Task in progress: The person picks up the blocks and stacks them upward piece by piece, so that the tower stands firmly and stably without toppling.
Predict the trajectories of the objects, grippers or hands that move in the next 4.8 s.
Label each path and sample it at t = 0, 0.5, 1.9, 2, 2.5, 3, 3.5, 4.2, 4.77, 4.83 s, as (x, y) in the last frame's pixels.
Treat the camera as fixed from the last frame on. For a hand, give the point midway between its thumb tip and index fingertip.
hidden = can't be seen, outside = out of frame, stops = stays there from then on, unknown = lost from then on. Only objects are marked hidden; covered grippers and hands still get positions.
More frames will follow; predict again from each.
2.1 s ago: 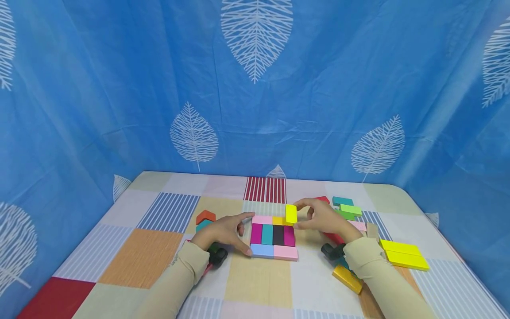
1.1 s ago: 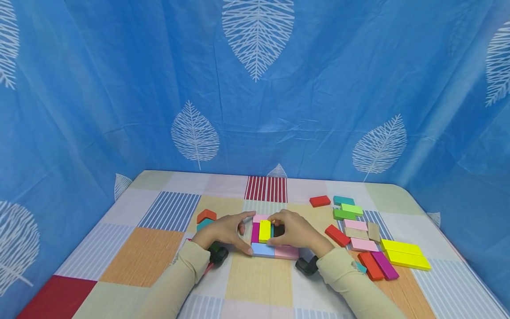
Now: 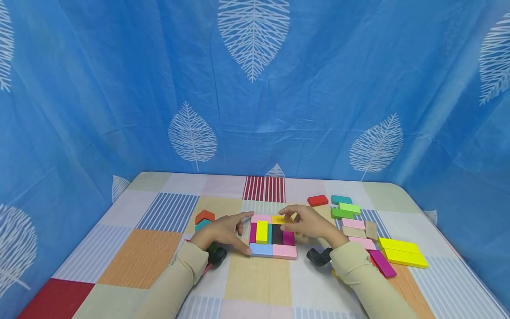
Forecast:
short red block: (317, 200) (313, 201) (304, 215) (304, 217) (291, 225) (284, 232) stops
right hand: (282, 223) (316, 197) (308, 219) (308, 220) (295, 228) (288, 236) (287, 237) (297, 231) (350, 228) (356, 226)

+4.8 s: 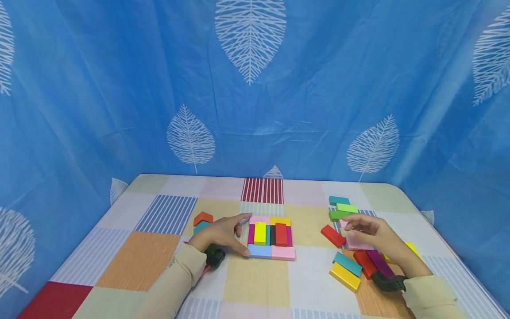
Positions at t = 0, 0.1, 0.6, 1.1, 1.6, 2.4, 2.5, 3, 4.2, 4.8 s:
long yellow block: (411, 247) (411, 247) (411, 247) (395, 242) (396, 236) (378, 216) (372, 216) (343, 220) (283, 222) (271, 223)
right hand: (347, 228) (354, 227) (403, 230) (410, 244) (412, 242) (395, 223) (390, 222) (361, 224) (299, 224) (285, 226)

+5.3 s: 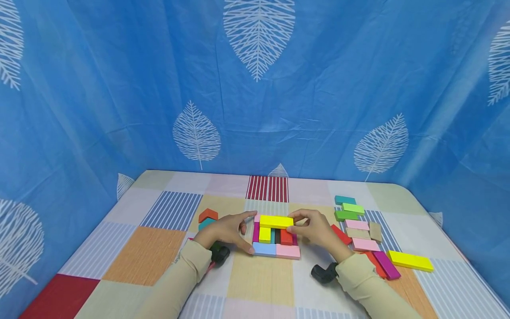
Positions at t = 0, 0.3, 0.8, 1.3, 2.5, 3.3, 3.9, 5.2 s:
left hand: (258, 233) (258, 233) (261, 229) (266, 225) (266, 225) (259, 233) stops
right hand: (290, 225) (291, 227) (290, 236) (290, 237) (299, 234) (382, 226) (427, 246) unknown

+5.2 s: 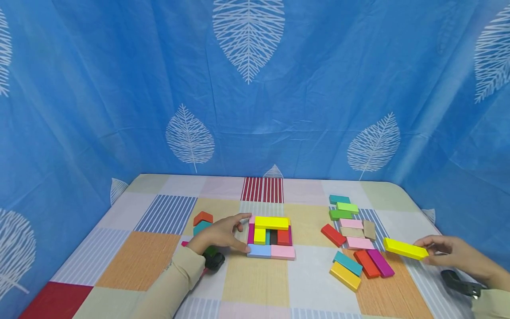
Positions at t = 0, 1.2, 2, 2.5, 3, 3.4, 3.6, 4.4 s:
long yellow block: hidden (317, 239) (272, 234) stops

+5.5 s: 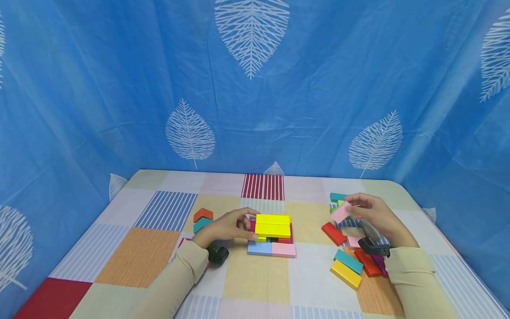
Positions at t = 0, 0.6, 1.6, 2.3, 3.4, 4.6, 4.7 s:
pink block: (342, 212) (308, 221) (273, 219) (265, 220) stops
right hand: (348, 206) (310, 212) (277, 212) (270, 222) (311, 220) (364, 235) (368, 239)

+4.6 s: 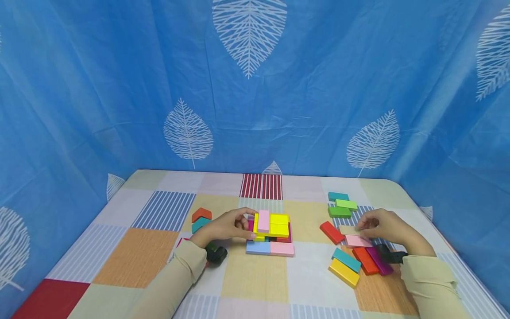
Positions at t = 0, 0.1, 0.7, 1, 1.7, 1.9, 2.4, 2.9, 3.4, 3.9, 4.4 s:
pink block: (358, 241) (358, 240) (353, 244) (345, 242) (327, 225) (316, 228) (293, 219) (281, 221) (280, 220) stops
right hand: (362, 234) (366, 237) (363, 246) (353, 247) (330, 224) (320, 221) (294, 211) (282, 211) (282, 223) (280, 221) (289, 213)

